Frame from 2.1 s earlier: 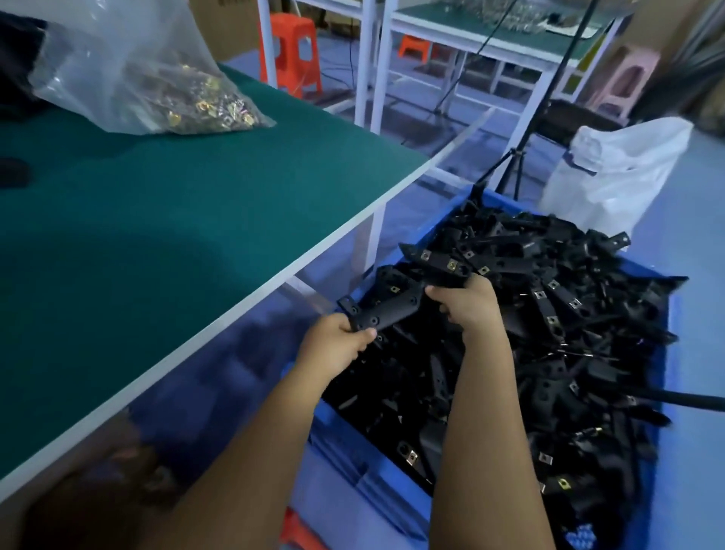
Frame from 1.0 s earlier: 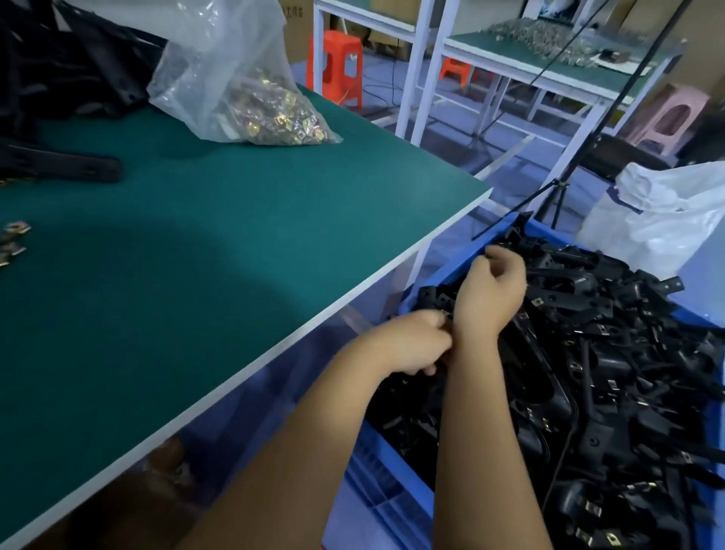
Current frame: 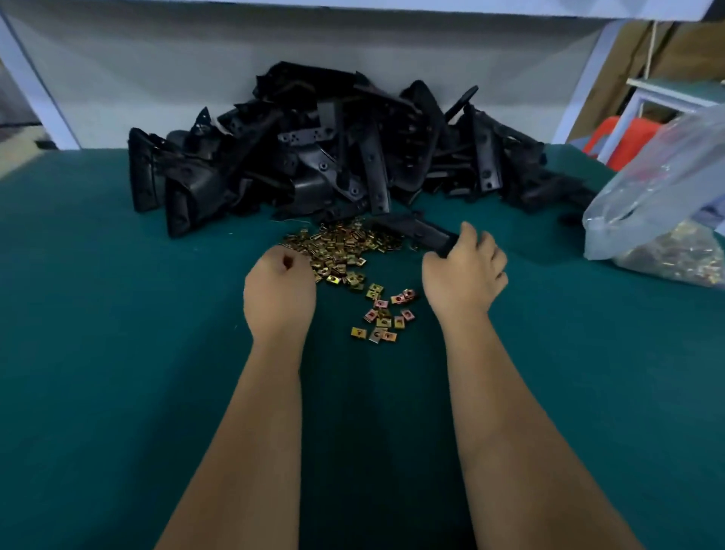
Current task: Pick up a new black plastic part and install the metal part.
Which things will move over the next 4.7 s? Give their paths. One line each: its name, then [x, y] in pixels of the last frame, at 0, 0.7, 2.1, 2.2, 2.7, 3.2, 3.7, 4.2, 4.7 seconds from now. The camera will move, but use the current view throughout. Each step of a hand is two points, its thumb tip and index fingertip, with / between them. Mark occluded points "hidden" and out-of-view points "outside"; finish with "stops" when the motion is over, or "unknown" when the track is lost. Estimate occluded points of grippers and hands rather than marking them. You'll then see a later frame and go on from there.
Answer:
black angled plastic part: [412, 229] [334, 208] [276, 231] [285, 231] [295, 193] [318, 202] [328, 244] [282, 218] [285, 239]
brass metal clip: hidden hidden [378, 245] [379, 245] [379, 241] [377, 237] [371, 237] [359, 235] [347, 232]
left hand: [292, 262]/[306, 273] [336, 244]/[343, 246] [266, 225]/[294, 233] [269, 218]/[302, 228] [298, 216]/[323, 216] [324, 249]/[307, 218] [302, 276]/[313, 226] [325, 229]/[300, 218] [316, 248]/[319, 238]
right hand: [436, 251]/[465, 223] [360, 257]/[376, 230] [380, 256]/[375, 235] [381, 255]/[377, 234] [377, 247]/[378, 233] [384, 243]/[388, 230] [371, 243]/[371, 233] [354, 239]/[355, 232] [344, 242]/[342, 222]

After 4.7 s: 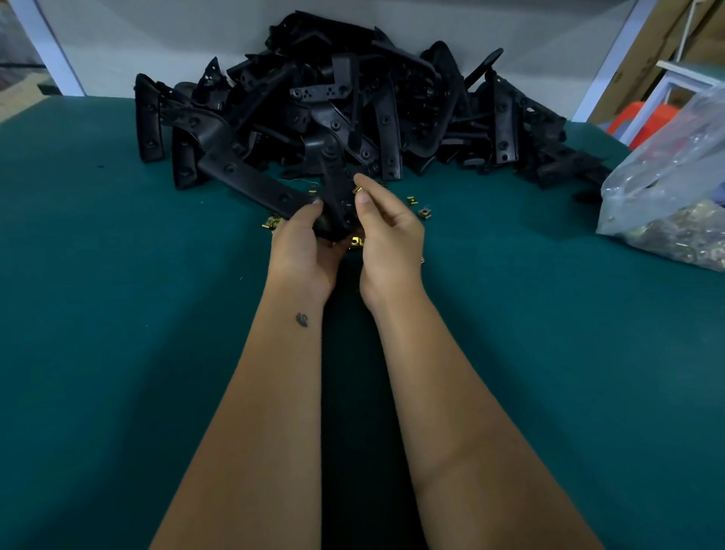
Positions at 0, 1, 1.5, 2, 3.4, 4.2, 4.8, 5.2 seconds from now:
black angled plastic part: [292, 202] [308, 199] [309, 197] [311, 195] [326, 194] [324, 198] [320, 197] [314, 197]
brass metal clip: [358, 189] [379, 185] [376, 189] [381, 189] hidden hidden [384, 194] [377, 193]
left hand: [325, 206]/[328, 197] [341, 194]/[337, 190] [351, 193]/[344, 188] [357, 195]/[351, 189] [372, 204]/[370, 191] [368, 207]/[364, 201] [360, 203]/[359, 194] [348, 196]/[356, 191]
right hand: [354, 200]/[353, 178] [379, 200]/[377, 190] [374, 200]/[381, 188] [379, 199]/[387, 189] [377, 198]/[376, 204] [372, 207]/[380, 215] [368, 195]/[369, 205] [385, 188]/[365, 196]

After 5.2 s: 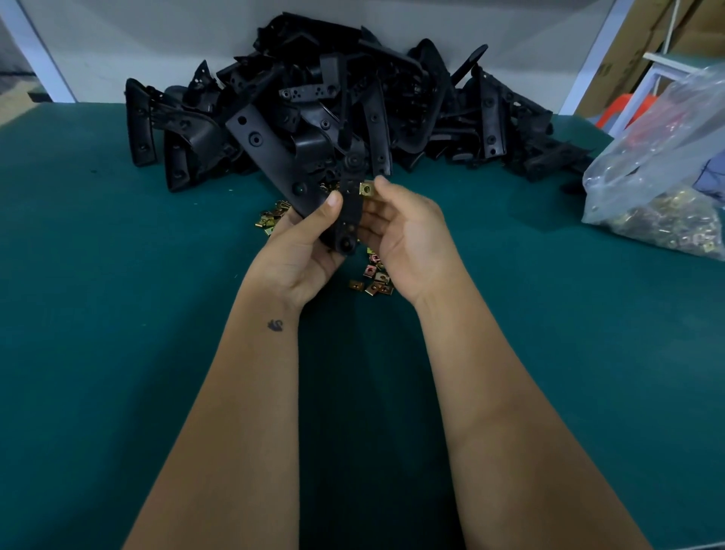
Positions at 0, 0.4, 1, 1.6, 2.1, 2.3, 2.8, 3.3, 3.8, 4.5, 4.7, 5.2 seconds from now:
black angled plastic part: [305, 195] [304, 192] [305, 192] [312, 192] [301, 196] [277, 198] [237, 212] [249, 208] [270, 205] [271, 202] [276, 199] [283, 190]
brass metal clip: [366, 189] [363, 188] [362, 193] [353, 186] [346, 180] [315, 169] [257, 165] [280, 166] [315, 171] [317, 169] [320, 164] [327, 160]
copper-tinted metal clip: hidden hidden hidden hidden hidden hidden hidden [352, 214] [347, 206] [357, 187] [366, 186] [357, 195]
copper-tinted metal clip: hidden hidden hidden hidden hidden hidden hidden hidden hidden [335, 221] [355, 311] [355, 311]
left hand: [337, 193]/[346, 188] [344, 198]/[342, 189] [345, 203]/[344, 195] [354, 209]/[353, 195] [331, 190]/[350, 187] [307, 182]/[317, 185] [263, 183]/[276, 184] [281, 185]/[294, 189] [332, 202]/[311, 201] [333, 203]/[306, 191] [328, 197]/[315, 195] [326, 196]/[324, 182]
right hand: [373, 184]/[354, 192] [360, 193]/[360, 195] [359, 199]/[359, 204] [355, 203]/[371, 216] [390, 166]/[349, 183] [413, 191]/[388, 195] [343, 240]/[349, 220] [353, 213]/[353, 204] [351, 209]/[344, 199] [366, 194]/[360, 186] [373, 190]/[367, 189] [364, 197]/[357, 194]

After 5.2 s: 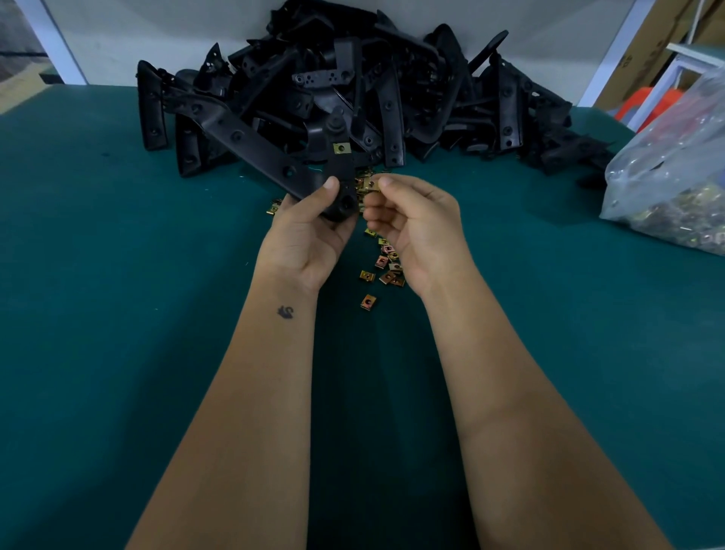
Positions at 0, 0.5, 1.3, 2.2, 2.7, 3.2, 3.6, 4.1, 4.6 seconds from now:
black angled plastic part: [297, 177] [306, 174] [304, 168] [315, 170] [313, 166] [292, 177] [298, 178] [301, 183] [322, 177]
brass metal clip: [342, 147] [354, 150] [355, 150] [369, 154] [370, 152] [339, 140] [342, 138] [344, 138] [378, 154]
copper-tinted metal clip: [372, 184] [370, 187] [365, 192] [369, 192] [367, 184] [364, 177] [366, 177] [366, 174] [386, 197]
left hand: [340, 184]/[338, 170] [348, 188]/[346, 167] [348, 189]/[343, 164] [361, 190]/[361, 181] [358, 186]/[365, 183] [336, 188]/[345, 180] [341, 192]/[349, 184] [343, 193]/[360, 187] [363, 200]/[368, 176]
right hand: [378, 186]/[372, 183] [375, 190]/[369, 186] [362, 195]/[362, 193] [370, 192]/[393, 209] [365, 186]/[382, 206] [345, 188]/[361, 184] [353, 180]/[368, 191] [353, 180]/[367, 169] [362, 176]/[380, 161]

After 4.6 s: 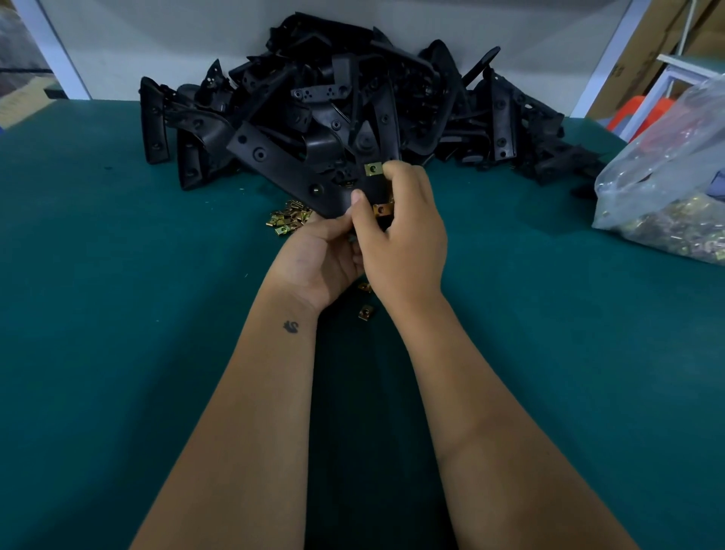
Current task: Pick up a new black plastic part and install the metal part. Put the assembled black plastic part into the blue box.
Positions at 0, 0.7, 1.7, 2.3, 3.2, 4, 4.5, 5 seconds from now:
black angled plastic part: [319, 191] [326, 186] outside outside hidden hidden hidden hidden
black angled plastic part: [385, 124] [385, 124] [385, 124] [385, 124] [385, 124] [385, 124] [381, 123] [412, 145]
brass metal clip: [374, 169] [375, 149] outside outside hidden hidden hidden hidden
copper-tinted metal clip: [382, 210] [393, 188] outside outside hidden hidden hidden hidden
left hand: [360, 213]/[364, 189] [297, 187]/[284, 200] outside outside [615, 284]/[674, 294] [352, 217]/[371, 216] [357, 217]/[377, 214] [360, 218]/[380, 219]
right hand: [358, 190]/[376, 175] [367, 192]/[377, 195] outside outside [701, 262]/[688, 242] [396, 195]/[397, 171] [381, 170]/[372, 166] [443, 201]/[452, 183]

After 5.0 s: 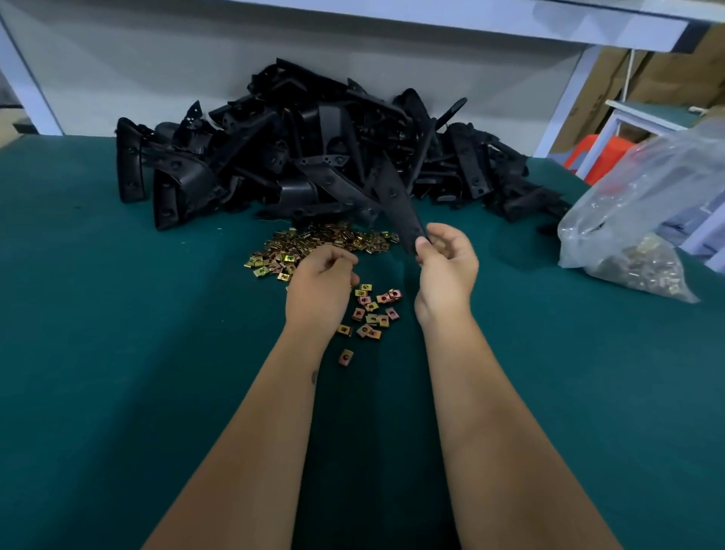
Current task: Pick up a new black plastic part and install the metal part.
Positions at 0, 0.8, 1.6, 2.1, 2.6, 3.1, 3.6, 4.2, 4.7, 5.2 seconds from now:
black angled plastic part: [389, 191] [251, 220] [338, 258] [310, 215] [233, 236] [216, 246] [229, 245] [238, 233] [257, 235] [272, 242]
small bunch of metal clips: [373, 313] [373, 313] [373, 313] [373, 313] [364, 315] [352, 304] [338, 291] stops
left hand: [339, 260]/[359, 262] [285, 232]/[287, 216] [336, 260]/[378, 287] [331, 231]/[357, 232] [255, 236]/[269, 232] [240, 241]/[257, 237] [257, 242]/[272, 239] [263, 243]/[269, 232] [310, 240]/[303, 244] [314, 250]/[331, 248]
right hand: [419, 242]/[427, 226] [332, 284]/[328, 262] [403, 223]/[386, 238] [361, 240]/[356, 241] [323, 343]/[383, 275] [303, 271]/[344, 241] [346, 275]/[337, 268] [327, 277]/[329, 273] [344, 251]/[339, 239] [342, 252]/[342, 240]

